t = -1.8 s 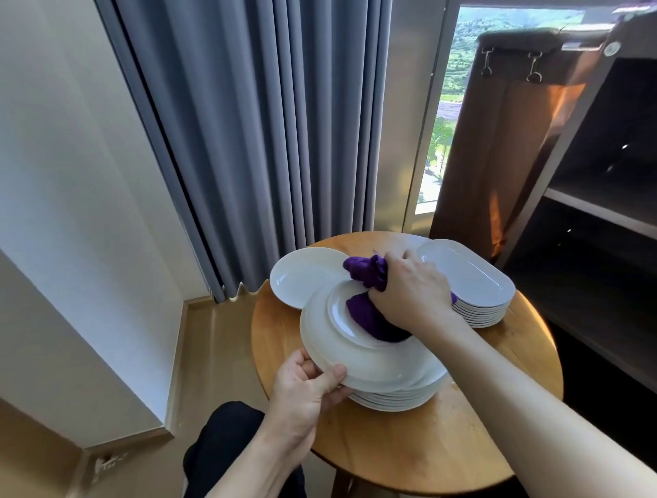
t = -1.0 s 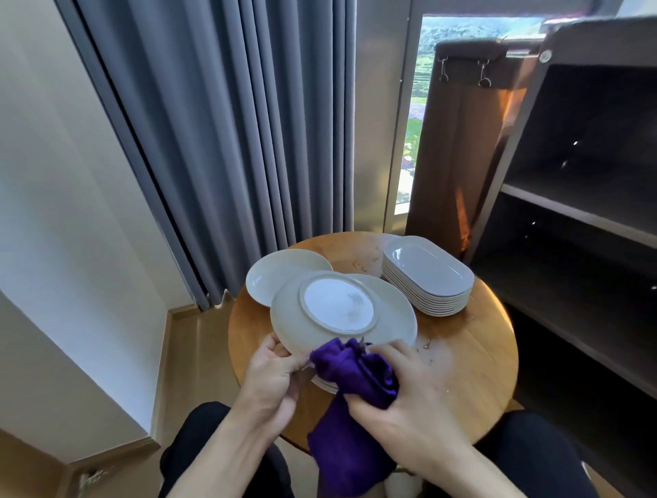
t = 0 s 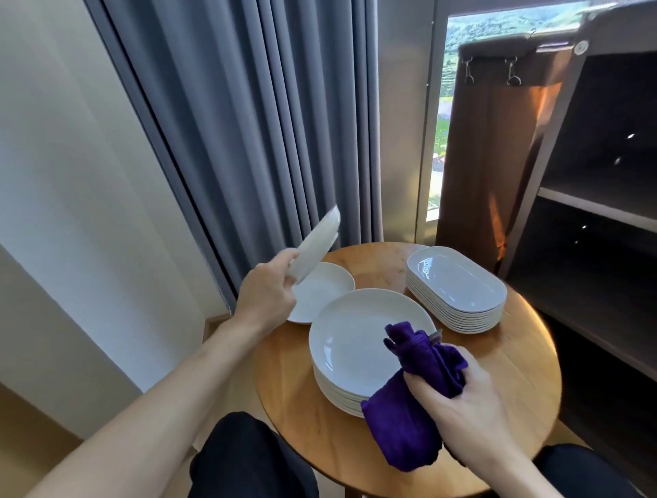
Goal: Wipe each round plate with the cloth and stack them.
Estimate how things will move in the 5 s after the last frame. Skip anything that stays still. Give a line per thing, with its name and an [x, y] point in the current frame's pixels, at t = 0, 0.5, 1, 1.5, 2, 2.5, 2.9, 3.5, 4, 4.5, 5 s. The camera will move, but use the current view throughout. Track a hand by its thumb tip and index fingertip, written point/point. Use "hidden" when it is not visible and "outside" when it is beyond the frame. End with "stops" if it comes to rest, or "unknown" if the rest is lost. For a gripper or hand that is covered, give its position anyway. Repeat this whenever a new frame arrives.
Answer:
purple cloth: [413, 393] [414, 392] [419, 393] [386, 325] [346, 319] [351, 380] [396, 384] [389, 337] [386, 393] [385, 423] [550, 368]
round white plate: [314, 246] [306, 282] stops
left hand: [289, 276]/[304, 253] [291, 312]/[307, 298] [290, 322]/[318, 313] [324, 328]/[324, 309] [319, 342]/[316, 318] [327, 357]/[327, 336] [354, 394]/[337, 354] [361, 404]/[353, 358] [382, 439]/[358, 366] [374, 434]/[349, 349] [373, 412]/[380, 422]
right hand: [403, 375]/[415, 357] [408, 378]/[413, 356] [410, 378]/[417, 359] [376, 307]/[396, 300] [334, 329]/[348, 314] [341, 381]/[359, 376] [392, 386]/[414, 375] [394, 343]/[406, 326] [366, 398]/[396, 386] [373, 448]/[408, 419] [548, 340]/[539, 347]

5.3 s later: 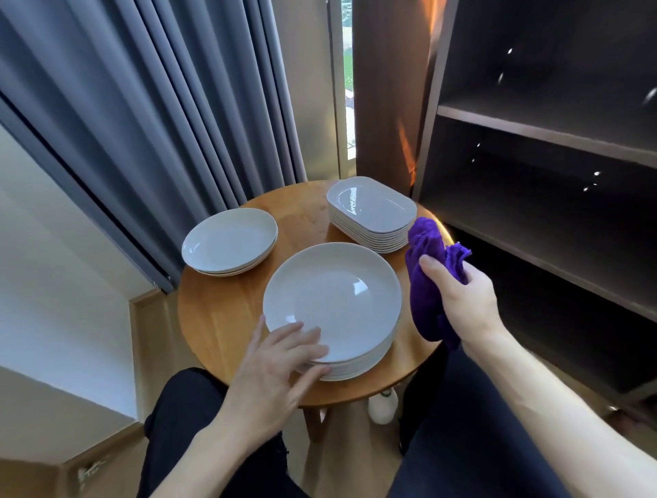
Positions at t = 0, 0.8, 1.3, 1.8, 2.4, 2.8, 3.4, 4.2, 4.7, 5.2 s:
purple cloth: [433, 279] [424, 289] [424, 286] [426, 283] [335, 300] [249, 283] [345, 252] [292, 319] [296, 263] [336, 306]
round white plate: [333, 301] [335, 296] [303, 257] [321, 288] [319, 302] [314, 308] [318, 304] [314, 300] [311, 308] [312, 307]
left hand: [329, 367]/[331, 347] [333, 343]/[338, 343] [250, 283]/[276, 270] [271, 301]/[296, 285] [270, 325]/[285, 306] [272, 329]/[286, 316] [286, 339]/[287, 316] [276, 339]/[290, 319] [284, 333]/[286, 314] [282, 335]/[283, 316]
right hand: [425, 255]/[423, 263] [415, 265]/[415, 266] [416, 264]/[416, 267] [420, 261]/[415, 265] [317, 335]/[333, 296] [234, 305]/[252, 281] [323, 241]/[345, 243] [297, 376]/[305, 327] [292, 264]/[323, 245] [335, 316]/[352, 302]

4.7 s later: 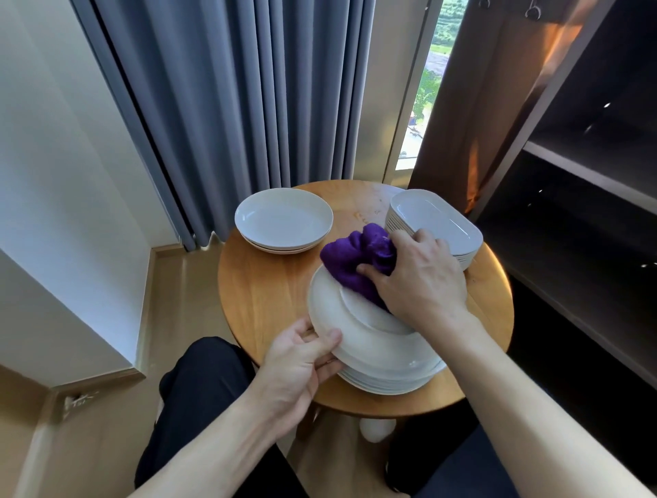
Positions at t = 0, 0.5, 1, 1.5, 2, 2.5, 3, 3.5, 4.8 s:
purple cloth: [361, 262] [406, 319] [481, 330] [469, 325] [441, 319] [441, 321] [437, 319] [398, 329] [368, 348]
round white plate: [375, 313] [376, 312] [364, 294] [307, 183] [290, 197] [285, 213] stops
left hand: [342, 331]/[340, 311] [340, 333]/[336, 312] [322, 305]/[315, 282] [293, 198]/[293, 180] [276, 222]/[291, 213] [271, 242]/[285, 237] [307, 250]/[299, 242] [353, 307]/[331, 265] [364, 377]/[325, 267]
right hand: [359, 262]/[393, 251] [404, 329]/[422, 319] [478, 323]/[484, 311] [457, 326]/[473, 312] [434, 331]/[453, 321] [441, 331]/[453, 315] [434, 333]/[450, 315] [387, 343]/[378, 308] [355, 388]/[363, 321]

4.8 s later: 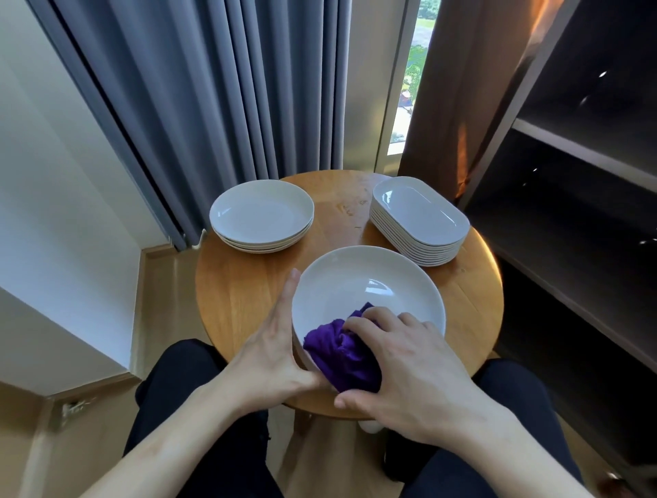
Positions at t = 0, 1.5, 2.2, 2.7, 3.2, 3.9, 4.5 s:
purple cloth: [344, 351] [477, 318] [478, 310] [403, 311] [319, 260] [288, 257] [383, 263]
round white plate: [369, 306] [390, 306] [329, 300] [330, 313] [329, 314] [325, 320] [327, 309]
left hand: [342, 381]/[297, 267] [354, 335]/[358, 346] [258, 279]/[284, 271] [281, 321]/[284, 302] [290, 326]/[285, 299] [291, 330]/[283, 303] [289, 324]/[284, 298]
right hand: [329, 395]/[340, 323] [468, 294]/[483, 292] [466, 293]/[486, 285] [384, 338]/[401, 285] [317, 272]/[327, 253] [262, 257]/[267, 243] [357, 248]/[365, 239]

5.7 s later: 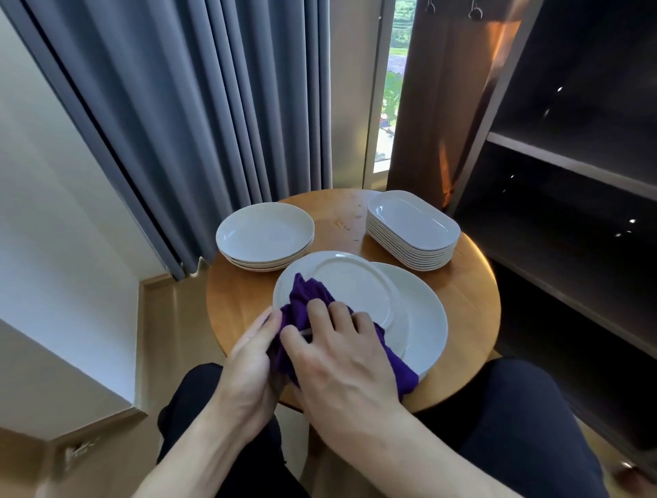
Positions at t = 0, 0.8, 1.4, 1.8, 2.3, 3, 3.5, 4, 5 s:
purple cloth: [328, 323] [398, 316] [433, 300] [425, 304] [405, 304] [397, 309] [374, 342] [344, 301] [357, 322]
round white plate: [341, 308] [346, 315] [359, 222] [332, 220] [270, 226] stops
left hand: [284, 311]/[309, 306] [304, 323]/[296, 297] [346, 250]/[352, 204] [320, 257]/[345, 238] [267, 258]/[288, 240] [284, 283]/[289, 246] [337, 352]/[307, 293] [352, 385]/[304, 298] [344, 380]/[308, 302]
right hand: [305, 367]/[307, 346] [396, 335]/[397, 300] [420, 308]/[431, 279] [416, 321]/[423, 289] [400, 328]/[407, 296] [393, 332]/[396, 301] [368, 348]/[374, 340] [323, 303]/[338, 299] [316, 321]/[334, 316]

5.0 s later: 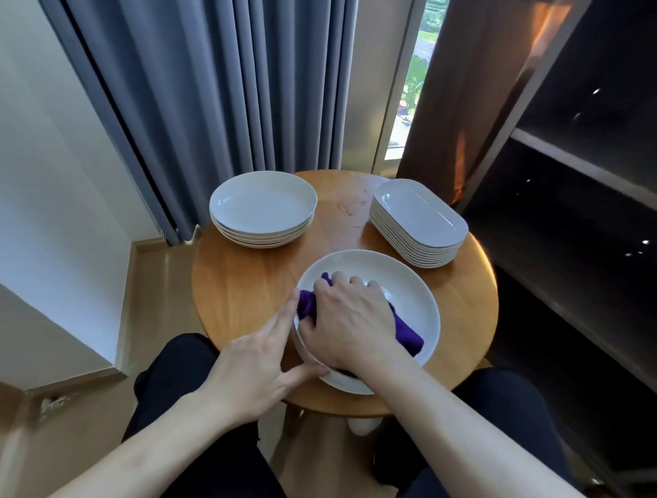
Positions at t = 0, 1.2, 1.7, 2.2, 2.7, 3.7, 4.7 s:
purple cloth: [349, 313] [367, 350] [472, 320] [466, 331] [460, 333] [465, 334] [470, 322]
round white plate: [366, 313] [366, 313] [366, 313] [366, 313] [371, 314] [356, 273] [345, 308]
left hand: [326, 373]/[299, 285] [336, 372]/[335, 363] [339, 373]/[335, 358] [340, 374]/[336, 358] [343, 372]/[339, 356] [299, 282]/[325, 281] [298, 320]/[314, 314]
right hand: [305, 306]/[326, 303] [356, 379]/[378, 345] [452, 306]/[480, 302] [453, 305]/[472, 305] [447, 306]/[465, 308] [461, 301]/[470, 308] [452, 296]/[492, 272]

